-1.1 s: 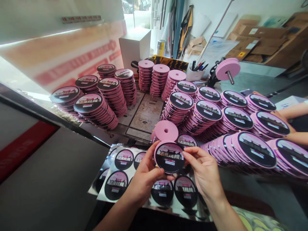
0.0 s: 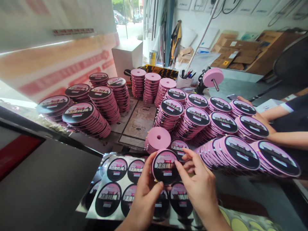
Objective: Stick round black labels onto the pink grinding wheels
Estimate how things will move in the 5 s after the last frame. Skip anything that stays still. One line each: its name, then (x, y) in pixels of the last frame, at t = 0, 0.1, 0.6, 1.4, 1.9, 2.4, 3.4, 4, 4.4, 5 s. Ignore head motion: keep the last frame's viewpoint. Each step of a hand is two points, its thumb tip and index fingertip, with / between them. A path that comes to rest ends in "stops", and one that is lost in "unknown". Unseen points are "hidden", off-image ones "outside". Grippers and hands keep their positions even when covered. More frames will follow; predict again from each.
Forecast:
pink grinding wheel: (166, 166) (171, 170) (183, 149) (181, 147) stops
pink grinding wheel: (159, 138) (159, 138) (159, 138) (159, 138) (159, 138) (159, 138) (159, 138) (158, 147) (163, 163) (163, 164)
round black label: (167, 167) (171, 170) (183, 149) (181, 146) stops
round black label: (181, 200) (181, 200) (181, 200) (181, 200) (181, 200) (182, 197) hidden (159, 149) (164, 163) (164, 166)
glossy label backing sheet: (169, 190) (169, 190) (169, 190) (179, 184) (174, 181) (173, 183) (175, 185) (171, 187) stops
left hand: (164, 181)/(156, 155) (170, 185)/(160, 156) (161, 183)/(170, 171) (180, 192)/(189, 177) (190, 191)/(195, 177) (190, 186)/(192, 178) (168, 166)/(169, 161) (150, 152)/(146, 135) (154, 179)/(152, 146) (157, 184)/(153, 147)
right hand: (178, 163)/(181, 153) (181, 167)/(183, 157) (193, 151)/(193, 141) (198, 189)/(196, 179) (194, 190)/(194, 181) (195, 186)/(191, 185) unknown

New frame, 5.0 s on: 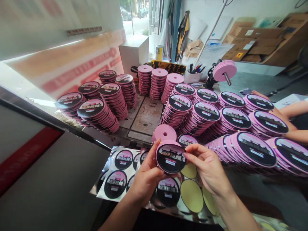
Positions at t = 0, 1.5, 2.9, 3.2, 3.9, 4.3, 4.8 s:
pink grinding wheel: (170, 157) (170, 156) (192, 144) stops
round black label: (171, 158) (170, 156) (192, 143) stops
round black label: (174, 162) (174, 162) (174, 162) (174, 162) (174, 162) (174, 162) (182, 167)
glossy label backing sheet: (179, 181) (179, 181) (179, 181) (179, 181) (179, 181) (179, 181) (193, 185)
left hand: (165, 174)/(161, 140) (167, 167)/(159, 140) unknown
right hand: (183, 153)/(186, 152) (182, 153)/(184, 151) (183, 151)/(183, 139) (192, 169)/(186, 161) (188, 166)/(185, 161) (186, 163)/(185, 160) (189, 165)/(185, 161)

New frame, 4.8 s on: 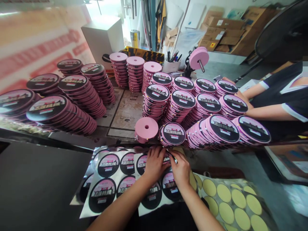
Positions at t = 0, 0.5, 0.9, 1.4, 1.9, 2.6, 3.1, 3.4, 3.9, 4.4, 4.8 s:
pink grinding wheel: (147, 127) (147, 127) (147, 127) (143, 131) (135, 143) (147, 156) (147, 157) (147, 156) (148, 156) stops
round black label: (165, 159) (165, 162) (155, 163) (130, 125) (136, 136) (146, 161) (147, 160) (148, 160) (148, 160) (147, 159) (150, 155)
glossy label backing sheet: (176, 174) (174, 173) (168, 176) stops
left hand: (169, 163)/(166, 148) (159, 169)/(160, 150) (135, 148)/(137, 143) (143, 137)/(141, 130) (133, 144)/(121, 130) (141, 182)/(139, 141) (145, 176)/(140, 142) (146, 175)/(140, 141) (145, 173)/(139, 141) (146, 173)/(138, 140) (147, 168)/(138, 144)
right hand: (172, 155)/(169, 152) (172, 161)/(169, 162) (176, 160)/(175, 162) (147, 123)/(151, 120) (158, 135)/(162, 131) (160, 154)/(164, 151) (161, 155)/(164, 152) (161, 154)/(164, 151) (162, 155)/(164, 152) (161, 155)/(164, 154) (160, 149)/(162, 147)

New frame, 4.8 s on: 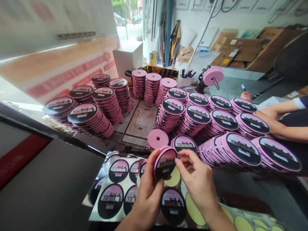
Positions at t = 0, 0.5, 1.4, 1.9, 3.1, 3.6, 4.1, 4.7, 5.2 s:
pink grinding wheel: (165, 163) (184, 148) (188, 145) stops
pink grinding wheel: (158, 139) (158, 139) (158, 139) (158, 139) (158, 139) (158, 139) (158, 139) (168, 166) (173, 175)
round black label: (166, 164) (184, 147) (189, 144) stops
round black label: (173, 207) (173, 207) (173, 207) (173, 207) (178, 206) (177, 206) (185, 193) (174, 172) (176, 178)
left hand: (163, 176)/(155, 151) (178, 150)/(173, 139) (167, 166)/(170, 163) (185, 203)/(188, 177) (182, 200)/(187, 184) (181, 209)/(185, 184) (154, 149)/(146, 141) (162, 157)/(159, 151) (172, 200)/(172, 158)
right hand: (176, 160)/(177, 158) (193, 157)/(196, 145) (188, 178)/(187, 171) (188, 194)/(189, 179) (187, 198)/(184, 193) (185, 198)/(181, 196) (205, 199)/(203, 200) (192, 168)/(192, 163) (188, 172)/(189, 167)

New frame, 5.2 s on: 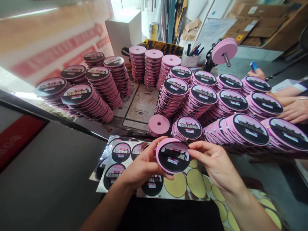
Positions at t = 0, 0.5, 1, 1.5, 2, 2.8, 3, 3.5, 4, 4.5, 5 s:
pink grinding wheel: (171, 155) (171, 155) (171, 155) (171, 155) (171, 155) (172, 153) (173, 154) (172, 153) (171, 151) (194, 126) (190, 124)
round black label: (174, 157) (172, 157) (173, 157) (172, 157) (171, 157) (174, 155) (174, 156) (173, 154) (171, 151) (194, 125) (191, 124)
left hand: (169, 176)/(171, 139) (172, 179)/(171, 139) (171, 176)/(170, 140) (168, 173)/(170, 140) (169, 173)/(169, 140) (168, 152)/(168, 139) (168, 155)/(169, 140) (169, 155)/(169, 139) (166, 146)/(165, 137) (187, 125)/(186, 113) (170, 135)/(171, 133)
right hand: (186, 151)/(188, 147) (185, 150)/(186, 148) (185, 151)/(185, 149) (184, 151)/(184, 148) (183, 151)/(184, 150) (184, 148)/(185, 149) (184, 149)/(185, 149) (183, 148)/(184, 149) (189, 144)/(184, 141) (203, 136)/(206, 125) (198, 156)/(197, 149)

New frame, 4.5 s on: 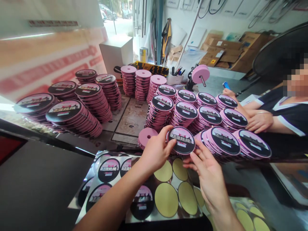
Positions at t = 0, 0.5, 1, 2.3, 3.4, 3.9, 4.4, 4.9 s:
pink grinding wheel: (148, 137) (148, 137) (148, 137) (148, 137) (148, 137) (149, 140) (152, 171) (153, 175)
round black label: (140, 169) (140, 169) (140, 169) (143, 176) (132, 193) (148, 175) (145, 170) (150, 177)
glossy label backing sheet: (165, 184) (165, 184) (171, 187) (165, 188) (159, 187) (155, 191) stops
left hand: (175, 140)/(174, 128) (161, 151)/(162, 147) (153, 166)/(148, 165) (148, 162)/(142, 166) (138, 164)/(134, 164) (149, 144)/(144, 134) (149, 175)/(150, 155) (145, 191)/(152, 157)
right hand: (189, 151)/(192, 139) (187, 170)/(186, 163) (170, 178)/(171, 165) (154, 171)/(149, 172) (151, 195)/(144, 203) (167, 176)/(169, 177) (162, 163)/(165, 160) (166, 167)/(169, 164)

